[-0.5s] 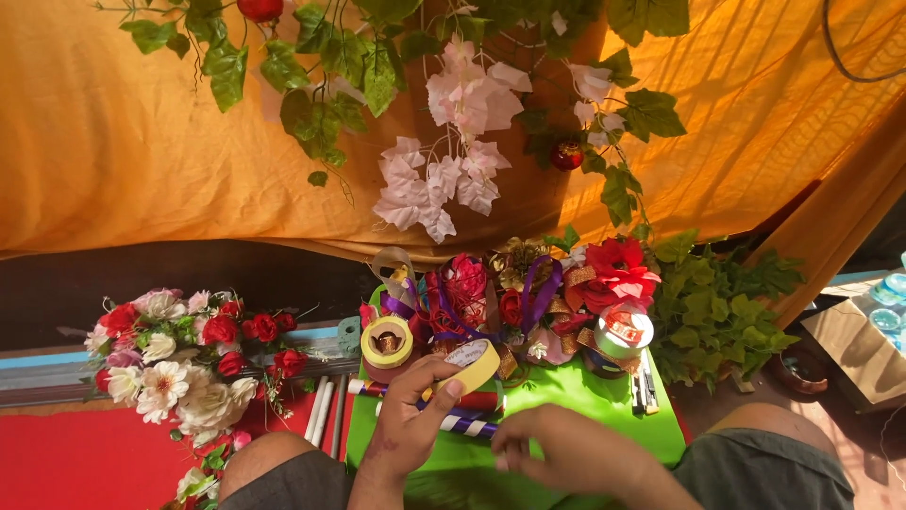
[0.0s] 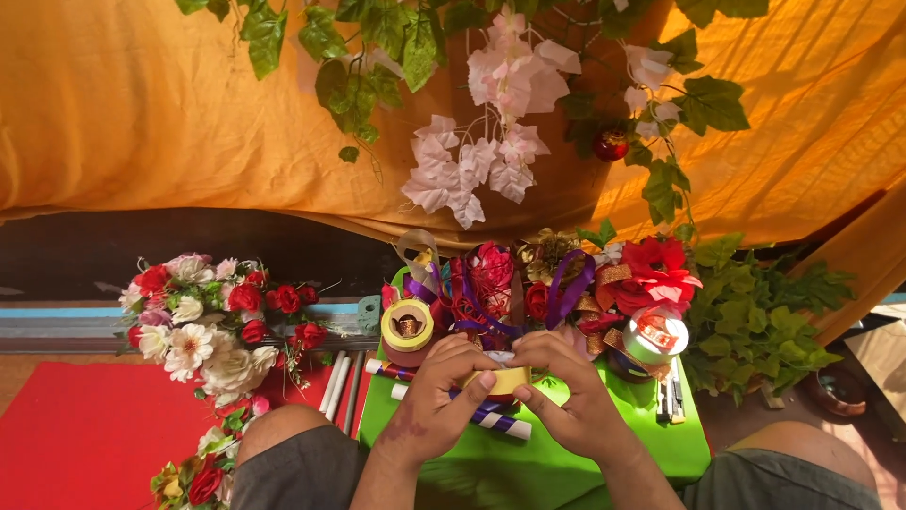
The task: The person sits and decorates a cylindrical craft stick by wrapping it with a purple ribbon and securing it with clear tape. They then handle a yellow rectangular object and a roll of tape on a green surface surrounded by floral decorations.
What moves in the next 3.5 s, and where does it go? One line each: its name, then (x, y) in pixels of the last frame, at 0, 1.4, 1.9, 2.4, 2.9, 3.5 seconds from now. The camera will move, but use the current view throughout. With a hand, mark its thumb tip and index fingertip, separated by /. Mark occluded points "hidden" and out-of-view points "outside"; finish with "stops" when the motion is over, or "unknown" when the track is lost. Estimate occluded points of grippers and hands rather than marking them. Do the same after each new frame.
left hand: (494, 372)/(497, 383) (493, 393)/(492, 400) (493, 387)/(501, 378) (488, 391)/(502, 383) (489, 395)/(505, 381) (495, 389)/(496, 376)
right hand: (514, 386)/(509, 364) (524, 399)/(523, 388) (557, 383)/(554, 375) (536, 393)/(530, 367) (534, 394)/(527, 367) (548, 384)/(542, 362)

